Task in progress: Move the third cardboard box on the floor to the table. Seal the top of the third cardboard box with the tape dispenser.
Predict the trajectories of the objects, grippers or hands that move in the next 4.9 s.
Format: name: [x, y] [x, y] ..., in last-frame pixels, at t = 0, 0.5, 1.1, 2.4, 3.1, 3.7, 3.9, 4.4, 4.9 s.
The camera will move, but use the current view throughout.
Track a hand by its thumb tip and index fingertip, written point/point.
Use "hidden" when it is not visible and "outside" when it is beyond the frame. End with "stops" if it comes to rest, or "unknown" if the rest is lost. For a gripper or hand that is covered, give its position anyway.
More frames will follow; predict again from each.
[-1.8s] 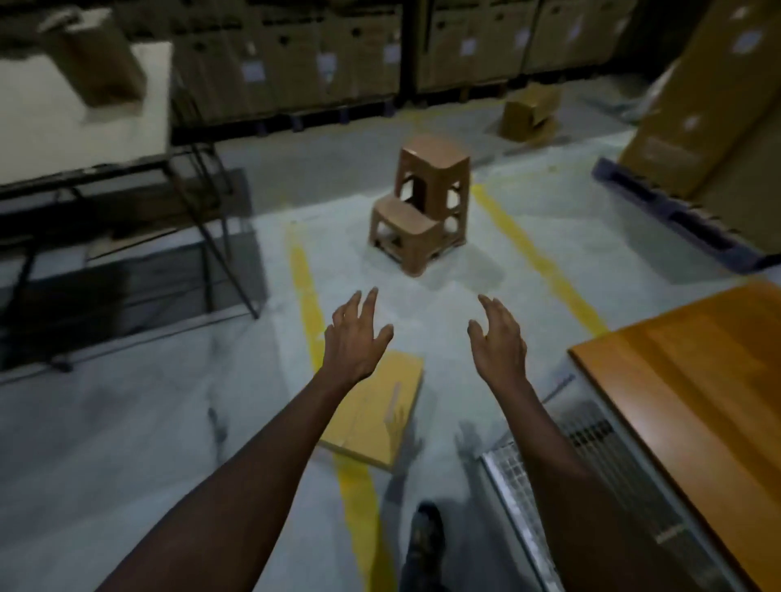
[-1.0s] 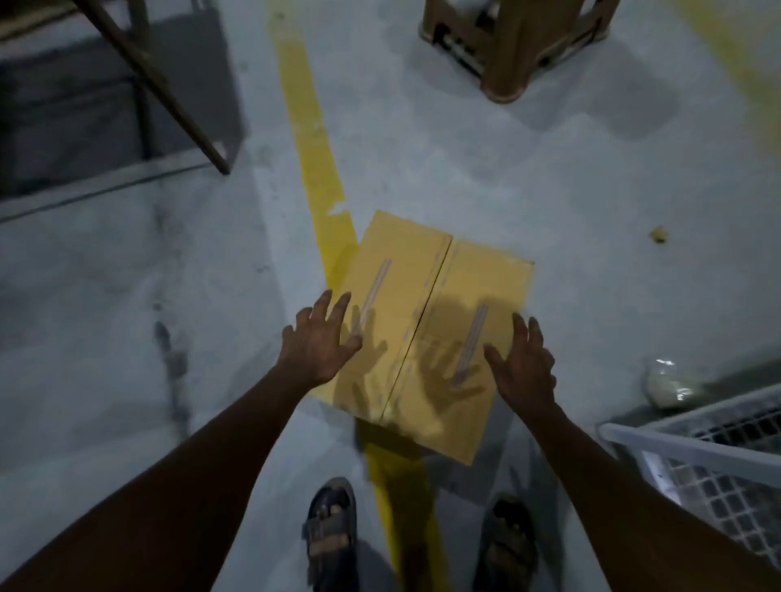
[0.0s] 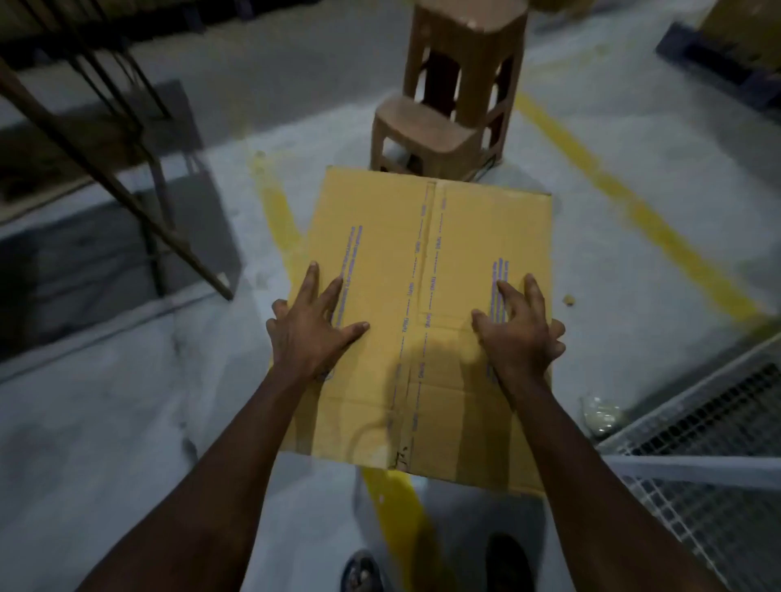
yellow-brown cardboard box: [419, 320] outside hidden hidden hidden hidden hidden hidden hidden

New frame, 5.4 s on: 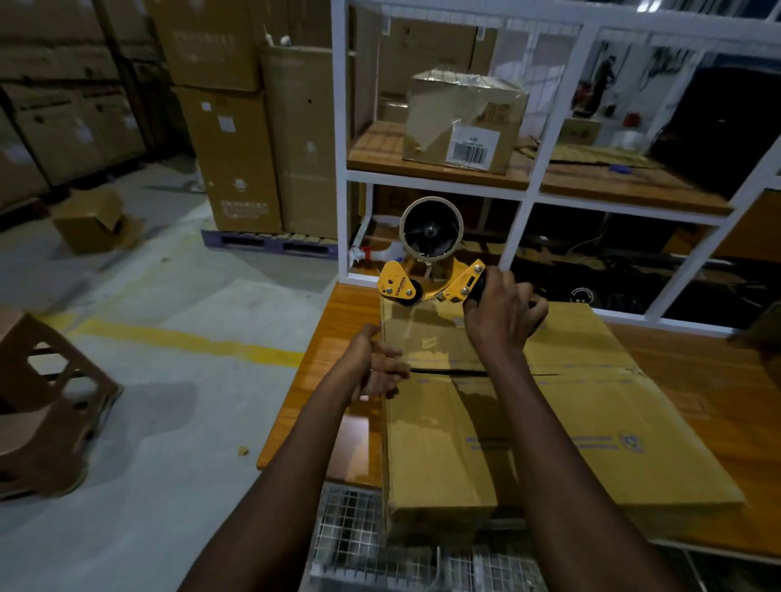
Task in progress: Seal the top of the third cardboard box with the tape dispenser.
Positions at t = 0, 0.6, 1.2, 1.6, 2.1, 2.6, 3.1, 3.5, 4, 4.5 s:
yellow and black tape dispenser: [432, 265] [434, 265] [450, 314] [449, 344] [458, 346] [456, 350] [533, 354] [516, 358] [522, 353] [584, 345]
left hand: [379, 331]/[402, 357] [399, 327]/[401, 334] [364, 348]/[360, 360] [378, 360]/[372, 378] [380, 371]/[376, 356] [407, 388]/[395, 341] [402, 383]/[401, 347] [468, 393]/[449, 357] [452, 382]/[427, 348] [444, 384]/[422, 349]
right hand: [474, 297]/[486, 280] [476, 300]/[486, 284] [486, 341]/[495, 314] [488, 359]/[489, 334] [492, 365]/[493, 333] [492, 367]/[495, 338] [566, 370]/[576, 344] [568, 376]/[569, 346] [575, 371]/[573, 341] [624, 362]/[627, 345]

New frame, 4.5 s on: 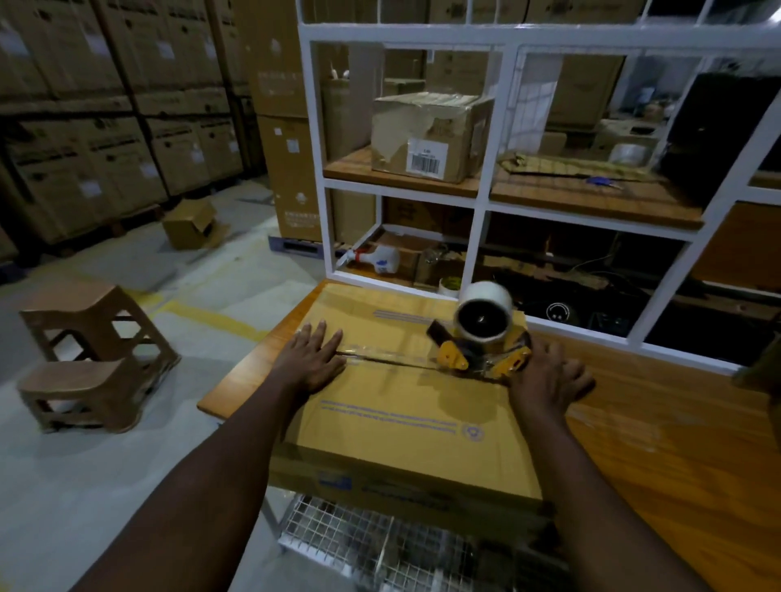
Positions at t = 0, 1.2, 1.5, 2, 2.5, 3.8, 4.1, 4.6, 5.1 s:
yellow-brown cardboard box: [409, 383] [410, 376] [394, 363] stops
yellow and black tape dispenser: [482, 341] [584, 375] [544, 375] [555, 407] [530, 402] [556, 419] [521, 405] [525, 411] [522, 456]
left hand: [342, 357]/[336, 327] [558, 418]/[504, 358] [515, 406]/[487, 356] [489, 402]/[475, 354] [498, 424]/[483, 363] [487, 413]/[482, 364] [490, 418]/[482, 364] [481, 401]/[475, 363] [467, 395]/[474, 362]
right hand: [518, 361]/[524, 346] [611, 418]/[629, 387] [581, 419]/[594, 392] [604, 454]/[612, 428] [576, 442]/[582, 415] [596, 465]/[607, 433] [568, 438]/[572, 411] [546, 457]/[560, 440] [573, 488]/[570, 463]

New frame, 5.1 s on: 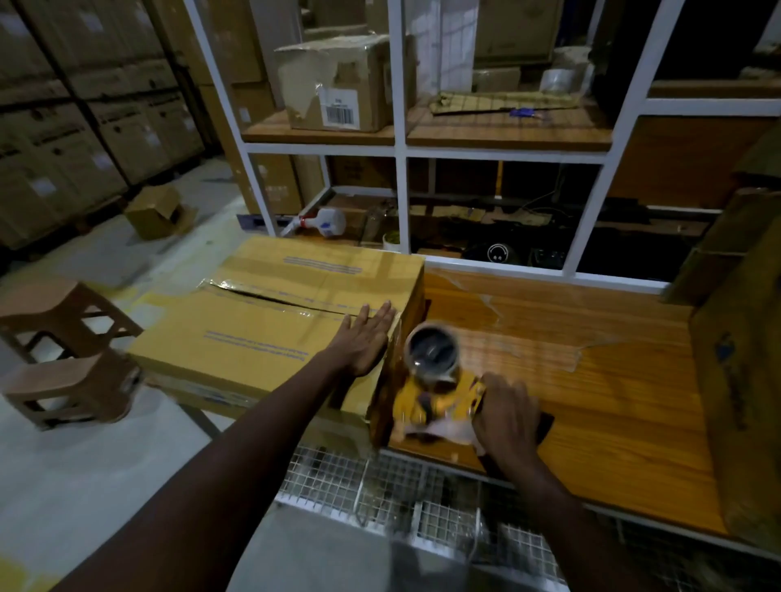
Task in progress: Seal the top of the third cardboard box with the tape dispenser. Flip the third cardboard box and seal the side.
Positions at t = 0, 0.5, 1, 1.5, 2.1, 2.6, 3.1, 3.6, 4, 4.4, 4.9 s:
yellow-brown cardboard box: [298, 323] [298, 323] [293, 320] [301, 321] [325, 318] [357, 322] [350, 324] [350, 313] stops
yellow and black tape dispenser: [436, 388] [482, 347] [436, 286] [306, 261] [255, 254] [281, 249] [280, 262] [274, 284] [258, 258] [245, 257] [251, 262]
left hand: [382, 340]/[390, 308] [407, 354]/[394, 329] [340, 325]/[337, 299] [225, 299]/[232, 274] [235, 318]/[242, 297] [231, 306]/[245, 264] [226, 338]/[226, 307] [262, 396]/[240, 362] [192, 328]/[201, 319] [211, 302]/[240, 311] [224, 311]/[217, 315]
right hand: [480, 410]/[478, 389] [515, 385]/[524, 364] [465, 321]/[479, 304] [335, 288]/[344, 272] [292, 277]/[297, 256] [311, 276]/[320, 257] [317, 290]/[322, 270] [317, 314]/[324, 289] [296, 293]/[306, 272] [274, 293]/[289, 276] [279, 298]/[291, 284]

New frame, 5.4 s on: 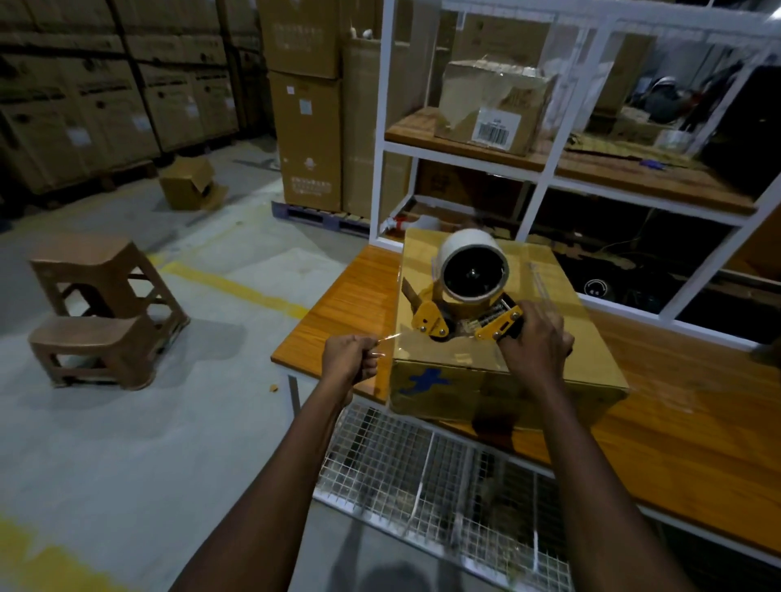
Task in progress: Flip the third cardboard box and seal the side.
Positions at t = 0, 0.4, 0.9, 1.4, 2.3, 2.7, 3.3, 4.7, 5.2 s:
yellow and black tape dispenser: [469, 298] [469, 325] [462, 339] [463, 340] [526, 352] [515, 349] [576, 353] [629, 379] [668, 403]
left hand: [373, 341]/[376, 346] [376, 355]/[382, 363] [392, 352]/[375, 358] [400, 391]/[393, 348] [402, 380]/[401, 354] [443, 397]/[421, 352] [528, 397]/[486, 351] [558, 407]/[525, 354] [580, 417]/[547, 363]
right hand: [502, 329]/[511, 313] [504, 354]/[513, 334] [508, 367]/[511, 334] [507, 367]/[513, 336] [577, 385]/[581, 352] [572, 378]/[573, 345] [632, 384]/[631, 352] [675, 425]/[684, 388] [715, 455]/[723, 419]

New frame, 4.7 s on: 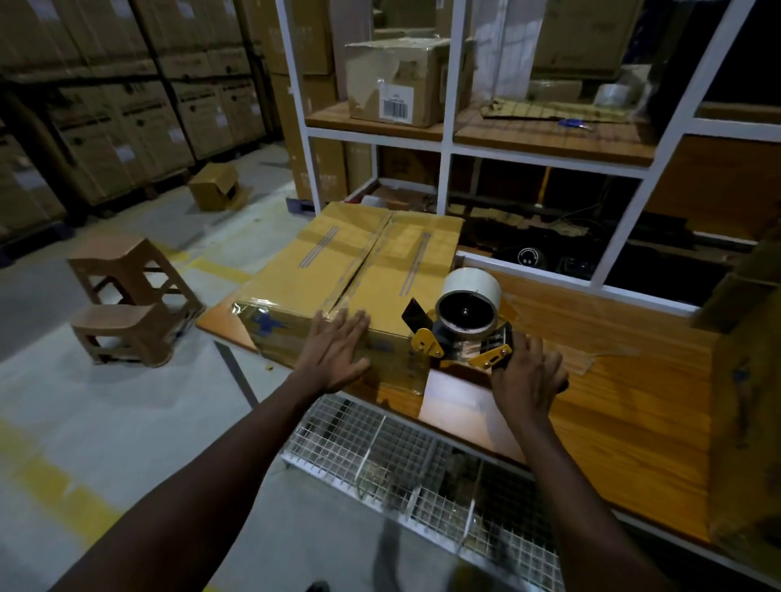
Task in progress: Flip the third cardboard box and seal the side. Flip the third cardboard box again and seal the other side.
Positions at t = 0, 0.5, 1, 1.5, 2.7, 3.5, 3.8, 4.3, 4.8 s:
yellow-brown cardboard box: [356, 287] [357, 286] [357, 286] [357, 286] [350, 283] [349, 277] [344, 277] stops
yellow and black tape dispenser: [464, 332] [505, 355] [480, 362] [466, 361] [516, 340] [339, 234] [330, 237] [344, 238] [360, 243]
left hand: [371, 353]/[366, 309] [392, 363]/[387, 317] [394, 364]/[392, 318] [399, 368]/[394, 319] [387, 344]/[386, 318] [235, 307]/[243, 289] [248, 319]/[258, 296] [268, 319]/[285, 298] [259, 341]/[284, 313]
right hand: [502, 374]/[514, 340] [542, 405]/[554, 370] [523, 404]/[531, 381] [503, 400]/[515, 376] [530, 385]/[545, 377] [359, 268]/[372, 258] [347, 268]/[360, 263] [356, 272]/[370, 265] [369, 279]/[384, 274]

